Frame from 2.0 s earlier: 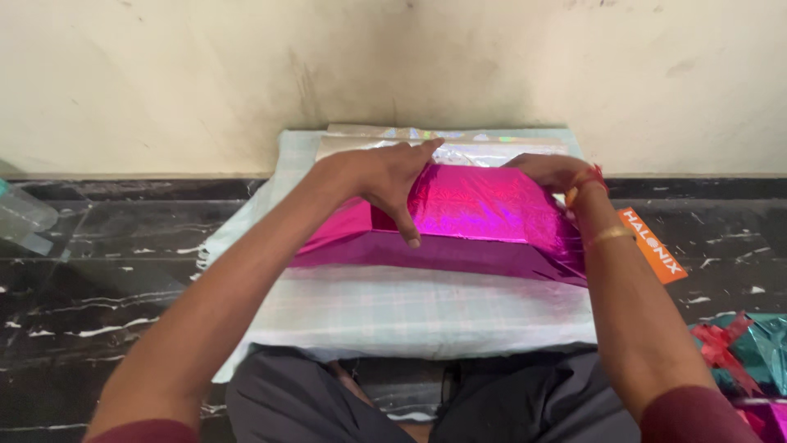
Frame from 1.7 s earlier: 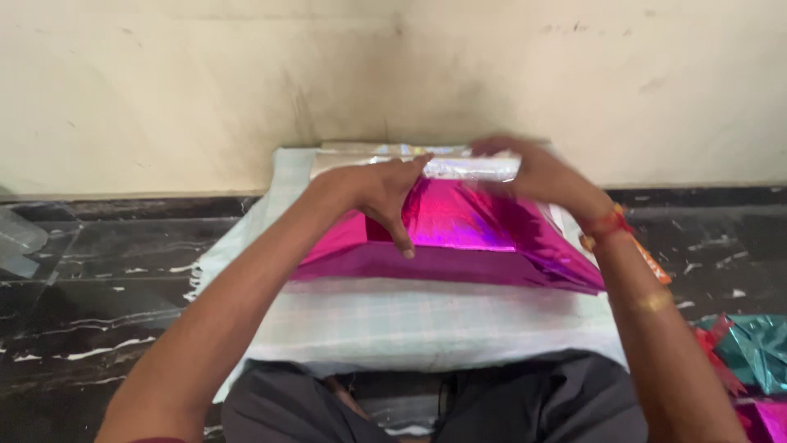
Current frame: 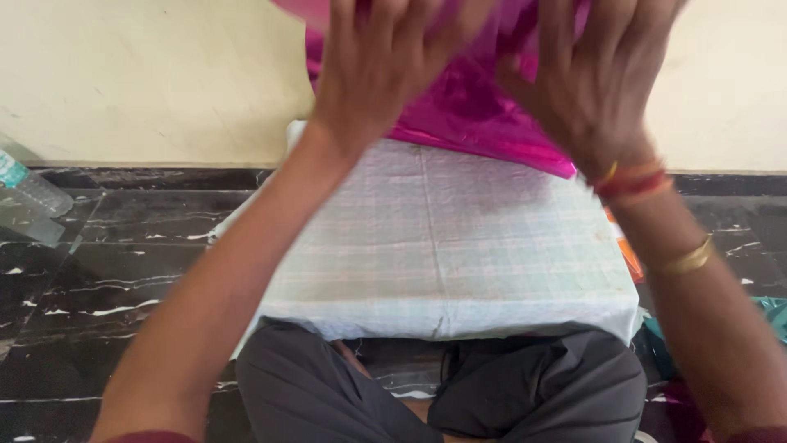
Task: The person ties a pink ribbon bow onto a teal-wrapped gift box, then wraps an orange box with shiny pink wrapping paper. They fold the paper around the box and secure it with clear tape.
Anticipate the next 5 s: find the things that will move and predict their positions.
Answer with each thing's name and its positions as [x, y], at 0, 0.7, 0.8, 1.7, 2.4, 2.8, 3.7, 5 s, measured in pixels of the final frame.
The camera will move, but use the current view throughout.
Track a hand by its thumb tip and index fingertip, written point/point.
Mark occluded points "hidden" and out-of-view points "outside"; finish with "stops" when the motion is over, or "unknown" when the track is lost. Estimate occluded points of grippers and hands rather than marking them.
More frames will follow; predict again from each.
shiny pink wrapping paper with silver backing: [461, 86] [449, 131] [449, 129] [443, 136] [441, 137] [451, 140] [485, 170] [464, 142]
orange Halonix box: hidden [437, 160] [438, 162] [436, 166] [440, 165] [449, 168] [457, 168] [457, 168]
left hand: [427, 55]/outside [414, 229]/[446, 200] [412, 232]/[446, 199] [444, 276]/[436, 202] [413, 205]/[393, 158] [477, 192]/[451, 142] [485, 122]/[508, 124] [518, 146]/[540, 159]
right hand: [500, 65]/outside [461, 251]/[459, 198] [462, 252]/[460, 196] [449, 255]/[477, 193] [448, 252]/[488, 189] [443, 258]/[493, 187] [455, 261]/[520, 188] outside

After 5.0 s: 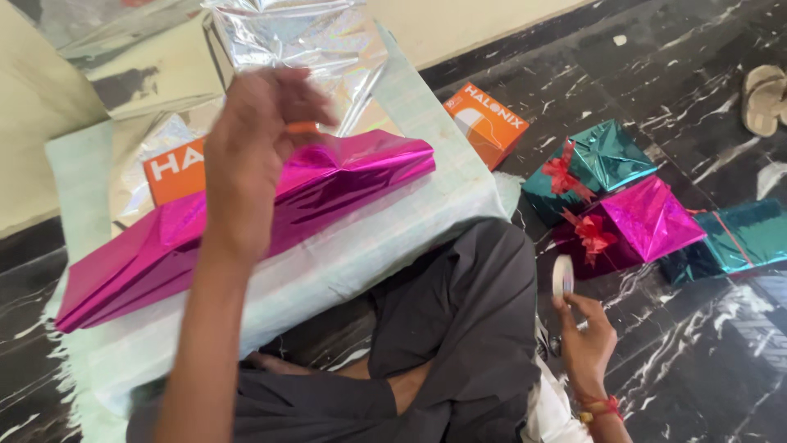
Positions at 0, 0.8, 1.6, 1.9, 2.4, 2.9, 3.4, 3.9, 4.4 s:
roll of clear tape: [562, 279] [360, 253] [349, 233] [353, 281] [294, 333] [293, 348] [257, 357] [228, 359] [188, 362]
left hand: [252, 100]/[305, 101] [417, 277]/[371, 196] [422, 264]/[365, 170] [407, 279]/[386, 215] [386, 291]/[328, 192] [395, 297]/[322, 184] [378, 295]/[314, 164] [374, 263]/[314, 152] [361, 232]/[340, 130]
right hand: [559, 301]/[568, 295] [434, 261]/[433, 263] [414, 223]/[414, 217] [390, 242]/[393, 226] [353, 246]/[353, 231] [351, 216]/[345, 196] [352, 213]/[346, 193] [353, 186]/[337, 164] [348, 140]/[332, 106]

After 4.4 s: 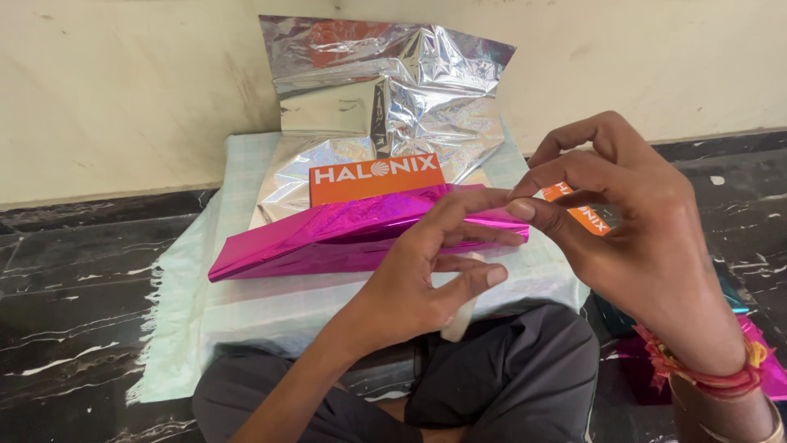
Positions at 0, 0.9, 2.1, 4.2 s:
roll of clear tape: [459, 314] [481, 307] [494, 314] [527, 271]
left hand: [502, 278]/[506, 198] [503, 295]/[520, 196] [500, 275]/[521, 185] [526, 271]/[594, 155]
right hand: [522, 207]/[521, 181] [626, 248]/[575, 197] [471, 350]/[473, 323] unknown

